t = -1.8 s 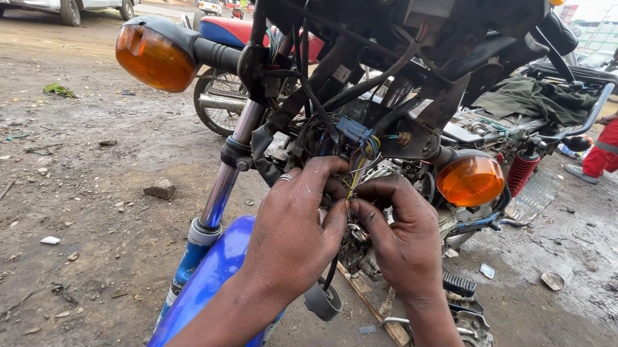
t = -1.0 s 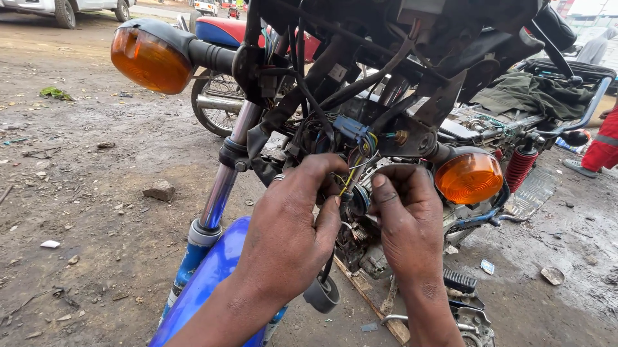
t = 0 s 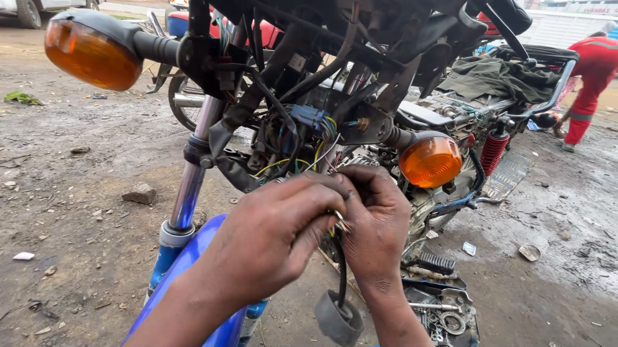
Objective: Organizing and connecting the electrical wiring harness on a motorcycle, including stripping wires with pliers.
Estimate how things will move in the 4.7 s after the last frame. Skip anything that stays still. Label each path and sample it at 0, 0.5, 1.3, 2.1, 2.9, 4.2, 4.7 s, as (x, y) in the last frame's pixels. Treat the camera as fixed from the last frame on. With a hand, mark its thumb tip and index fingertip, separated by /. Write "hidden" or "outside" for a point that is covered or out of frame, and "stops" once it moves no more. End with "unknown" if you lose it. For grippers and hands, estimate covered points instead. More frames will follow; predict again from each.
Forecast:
headlight socket lead with grey rubber boot: (339, 317) (318, 255) (298, 291) (315, 292) (300, 294) stops
left hand: (333, 214)/(336, 212) (315, 184)/(327, 170) (318, 187)/(325, 175) (316, 186)/(332, 170) (315, 187)/(332, 164) (317, 199)/(332, 169) (316, 198)/(330, 168)
right hand: (338, 180)/(338, 175) (338, 178)/(337, 174) (334, 178)/(333, 178) (337, 186)/(348, 176) (334, 181)/(332, 187) (338, 189)/(333, 187) (333, 188)/(336, 176)

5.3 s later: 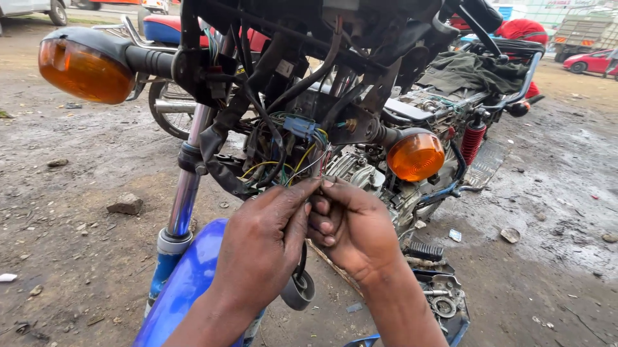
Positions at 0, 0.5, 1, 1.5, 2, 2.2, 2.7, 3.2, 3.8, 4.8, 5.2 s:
headlight socket lead with grey rubber boot: (298, 289) (300, 290) (298, 294) (297, 295) (299, 297) (301, 299) (298, 301) (292, 297) (290, 295) (292, 308) (291, 298)
right hand: (322, 187)/(322, 193) (319, 188)/(317, 177) (320, 186)/(317, 187) (330, 177)/(325, 189) (317, 193)/(319, 176) (318, 193)/(313, 178) (330, 186)/(325, 200) (320, 190)/(320, 180) (317, 187)/(323, 179) (321, 185)/(322, 183) (321, 185)/(323, 184)

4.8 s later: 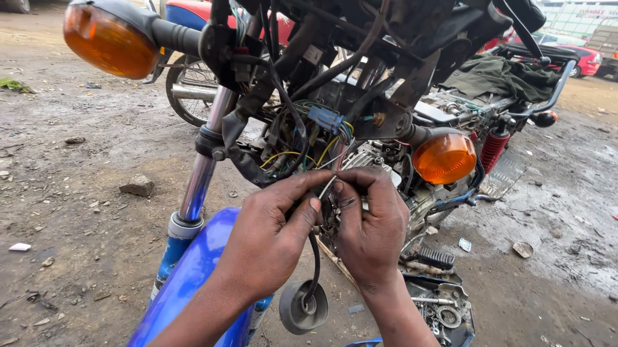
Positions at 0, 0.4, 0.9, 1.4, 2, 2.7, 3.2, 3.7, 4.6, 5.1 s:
motorcycle wiring harness: (307, 145) (307, 146) (307, 145) (304, 146) (309, 141) (306, 146) (307, 147) (309, 145) (303, 147) (296, 151)
headlight socket lead with grey rubber boot: (303, 306) (303, 295) (305, 292) (306, 291) (312, 272) (322, 262) (317, 260) (323, 278) (318, 273) (309, 274)
left hand: (317, 203)/(335, 175) (317, 203)/(335, 174) (318, 206)/(341, 172) (322, 208)/(340, 174) (318, 201)/(336, 183) (240, 154)/(263, 160) (351, 251)/(344, 207) (330, 219)/(334, 225) (295, 181)/(268, 139) (266, 180)/(268, 155)
right hand: (342, 181)/(343, 179) (341, 181)/(343, 180) (343, 179)/(344, 177) (350, 178)/(349, 185) (358, 170)/(349, 182) (368, 167)/(356, 183) (372, 167)/(352, 184) (364, 167)/(349, 186) (361, 168)/(344, 183) (360, 174)/(352, 187)

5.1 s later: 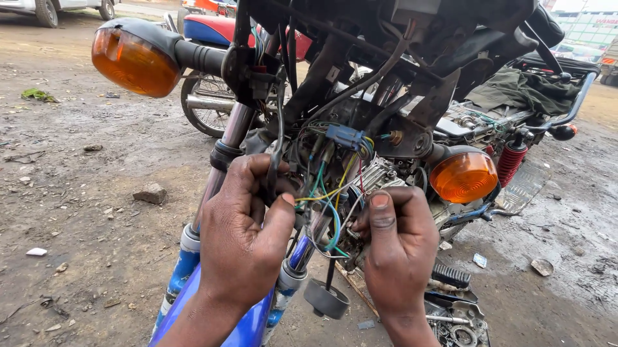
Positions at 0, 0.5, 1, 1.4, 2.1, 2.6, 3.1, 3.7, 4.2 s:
motorcycle wiring harness: (314, 172) (307, 172) (300, 170) (301, 170) (288, 168) (292, 173) (287, 162) (283, 169) (283, 170)
headlight socket lead with grey rubber boot: (326, 299) (307, 307) stops
left hand: (283, 200)/(285, 176) (297, 217)/(301, 188) (266, 192)/(241, 151) (271, 198)/(259, 153) (238, 174)/(239, 151) (220, 162)/(244, 161) (281, 172)/(264, 165) (264, 172)/(274, 153) (277, 183)/(278, 159)
right hand: (378, 196)/(370, 208) (316, 224)/(310, 172) (338, 210)/(332, 182) (329, 215)/(324, 195) (275, 205)/(278, 178) (262, 238)/(276, 186) (296, 195)/(288, 155) (266, 252)/(276, 204) (285, 301)/(280, 203)

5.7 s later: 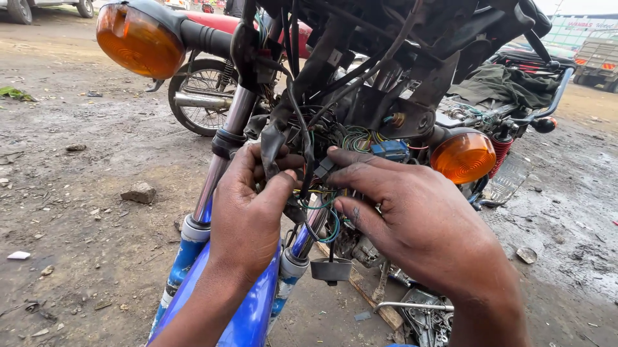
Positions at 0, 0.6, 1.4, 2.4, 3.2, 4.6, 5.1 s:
left hand: (290, 170)/(290, 155) (307, 177)/(292, 166) (314, 190)/(307, 173) (285, 167)/(289, 152) (284, 168)/(281, 143) (291, 179)/(298, 143) (293, 173)/(293, 144)
right hand: (338, 205)/(328, 182) (337, 186)/(330, 168) (346, 201)/(340, 206) (347, 182)/(324, 158) (311, 208)/(298, 160) (325, 214)/(296, 181) (325, 212)/(293, 172)

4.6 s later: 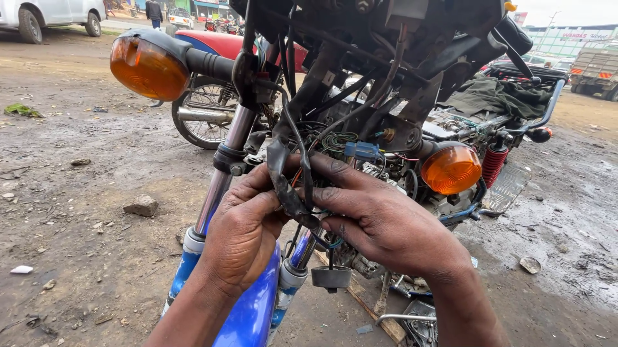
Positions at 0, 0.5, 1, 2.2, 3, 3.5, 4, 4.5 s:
motorcycle wiring harness: (299, 175) (299, 176) (300, 174) (310, 174) (306, 161) (307, 150) (310, 149) (307, 143)
left hand: (290, 190)/(297, 157) (292, 185)/(293, 158) (294, 182)/(291, 169) (290, 171)/(303, 187) (304, 198)/(312, 187) (286, 182)/(291, 177) (277, 138)/(265, 131) (275, 128)/(261, 121)
right hand: (323, 223)/(295, 192) (322, 221)/(292, 184) (321, 221)/(293, 184) (330, 223)/(317, 200) (292, 200)/(282, 185) (310, 165)/(298, 157) (322, 158)/(313, 152) (316, 163)/(310, 160)

